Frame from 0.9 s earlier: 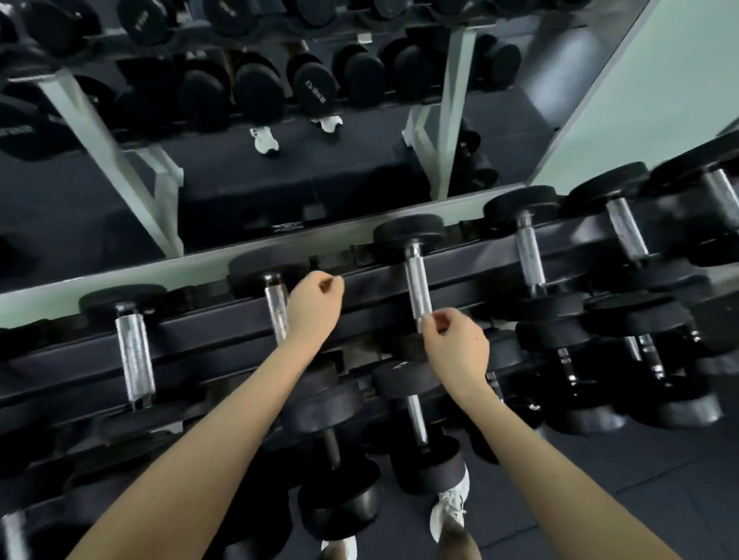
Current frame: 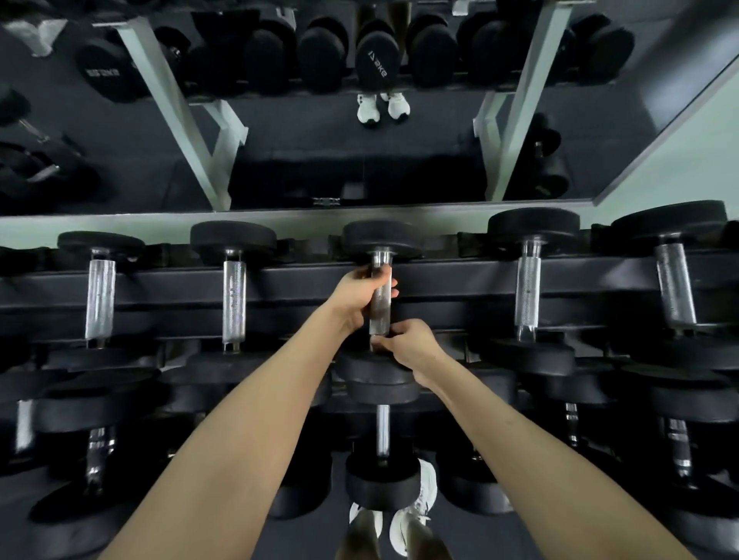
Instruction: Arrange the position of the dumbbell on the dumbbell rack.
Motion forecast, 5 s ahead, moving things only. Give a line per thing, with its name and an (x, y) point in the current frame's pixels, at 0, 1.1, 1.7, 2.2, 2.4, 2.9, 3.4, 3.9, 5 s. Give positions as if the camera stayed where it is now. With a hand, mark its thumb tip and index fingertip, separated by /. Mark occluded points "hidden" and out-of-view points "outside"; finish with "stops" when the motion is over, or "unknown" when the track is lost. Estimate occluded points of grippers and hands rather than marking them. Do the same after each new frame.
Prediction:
left hand: (390, 270)/(392, 273) (532, 266)/(523, 277) (538, 260)/(538, 261) (536, 262)/(520, 263) (525, 260)/(513, 267) (667, 273)/(645, 279) (687, 265)/(667, 258) (690, 270)/(669, 258) outside
right hand: (372, 338)/(375, 342) (526, 310)/(529, 326) (518, 313)/(515, 320) (518, 320)/(516, 326) (559, 320)/(557, 313) outside (698, 333)/(705, 331) (696, 339)/(700, 339) outside

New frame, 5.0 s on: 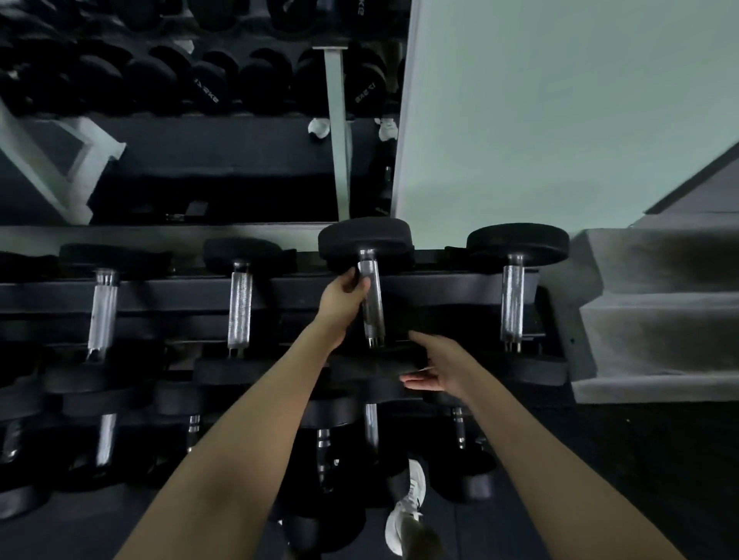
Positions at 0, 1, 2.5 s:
left hand: (369, 280)/(355, 270) (363, 279)/(358, 279) (514, 273)/(516, 274)
right hand: (404, 335)/(404, 346) (455, 332)/(451, 360) (501, 334)/(494, 324)

